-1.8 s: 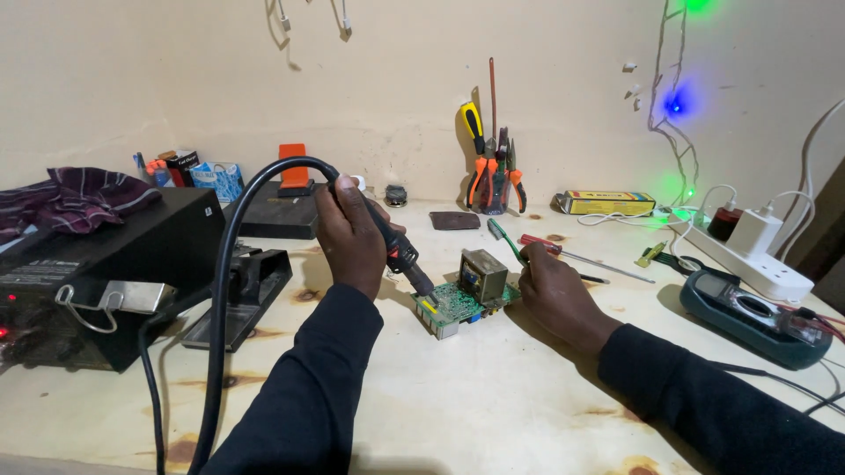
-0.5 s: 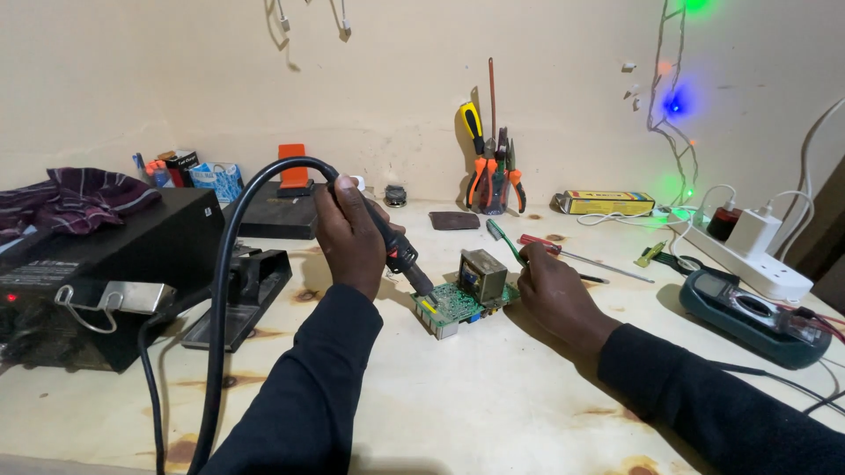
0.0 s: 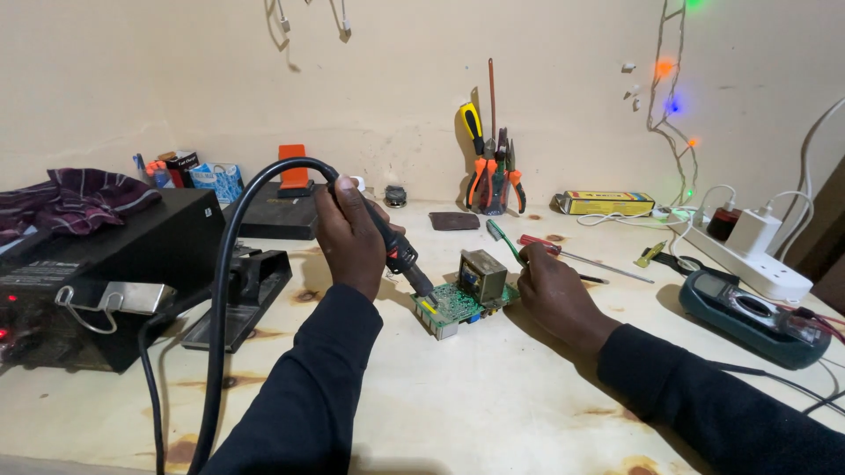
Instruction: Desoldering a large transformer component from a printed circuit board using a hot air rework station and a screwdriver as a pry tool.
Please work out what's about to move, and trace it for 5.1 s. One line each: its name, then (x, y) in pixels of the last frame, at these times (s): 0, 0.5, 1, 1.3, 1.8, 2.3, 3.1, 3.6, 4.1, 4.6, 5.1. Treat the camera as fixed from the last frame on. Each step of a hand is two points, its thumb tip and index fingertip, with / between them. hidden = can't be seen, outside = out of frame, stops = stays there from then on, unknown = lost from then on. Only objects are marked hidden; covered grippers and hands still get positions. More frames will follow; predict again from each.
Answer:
green toothbrush: (519, 253) (517, 253) (516, 227) (505, 245) (501, 256) (498, 263) (498, 265) (536, 253) (572, 297) stops
thin metal tweezers: (586, 277) (586, 277) hidden hidden hidden hidden hidden hidden (552, 269) (555, 234) (474, 278)
right hand: (523, 274)/(521, 259) (523, 274)/(521, 262) (537, 249)/(528, 230) (527, 253)/(515, 246) (515, 264)/(511, 261) (509, 272)/(512, 272) (512, 273)/(511, 274) (541, 254)/(543, 255) (558, 269)/(556, 262) (559, 254)/(566, 249) (499, 282)/(491, 274)

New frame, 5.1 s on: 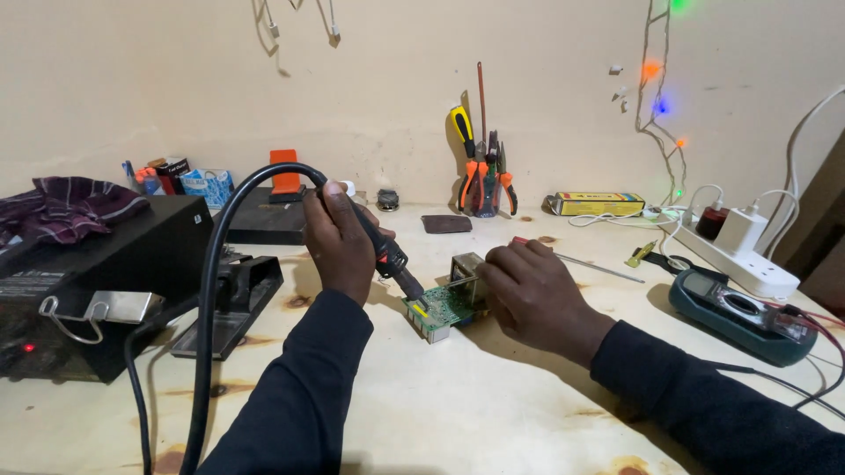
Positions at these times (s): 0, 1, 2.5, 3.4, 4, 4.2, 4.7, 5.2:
thin metal tweezers: (466, 280) (455, 299) stops
right hand: (491, 283)/(483, 276) (474, 307)/(466, 301) stops

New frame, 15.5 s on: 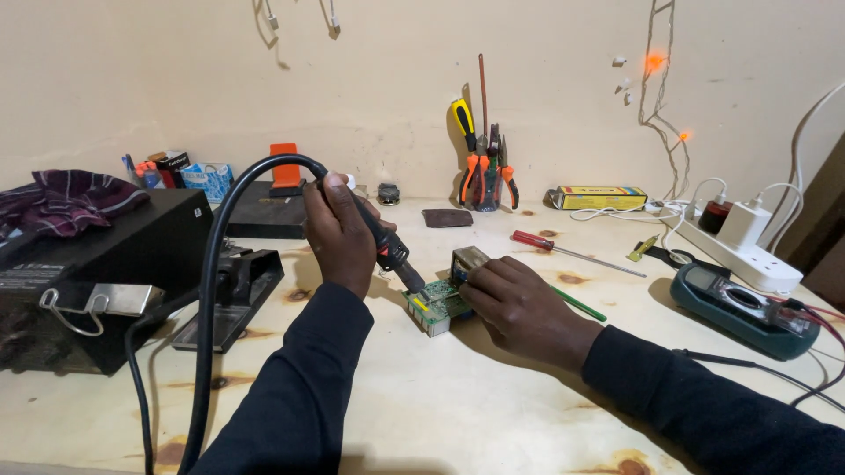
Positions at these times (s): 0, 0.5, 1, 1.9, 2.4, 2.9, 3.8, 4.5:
thin metal tweezers: (454, 294) (454, 293) (454, 293) (456, 293) (456, 293) (456, 293) (462, 276) (544, 236)
right hand: (471, 301)/(467, 299) (472, 301)/(465, 297) (473, 303)/(464, 296) (474, 303)/(468, 298) (474, 303)/(467, 298) (475, 302)/(466, 296) (483, 288)/(474, 280) (559, 240)/(550, 239)

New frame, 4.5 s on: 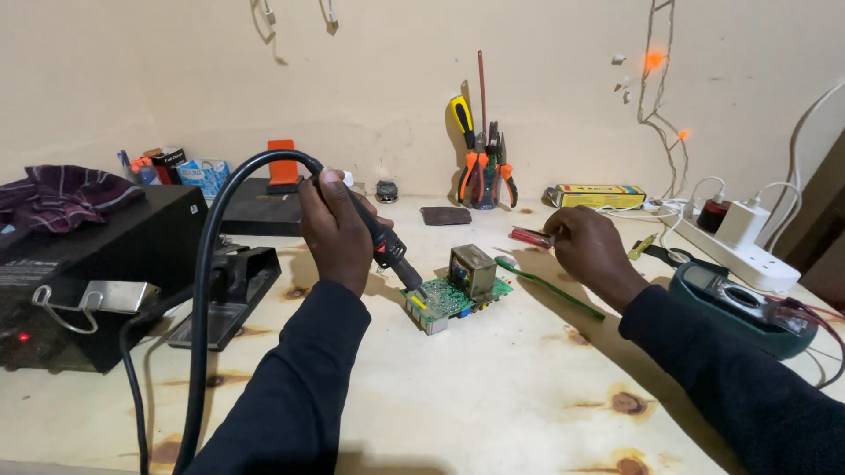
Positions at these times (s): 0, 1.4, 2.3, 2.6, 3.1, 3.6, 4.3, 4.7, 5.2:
thin metal tweezers: (541, 234) (462, 268) (468, 265) (463, 270) (460, 272) stops
right hand: (557, 238)/(547, 236) (468, 266)/(464, 253) (474, 260)/(472, 251) (471, 264)/(466, 252) (466, 270)/(462, 259) (463, 272)/(457, 262) stops

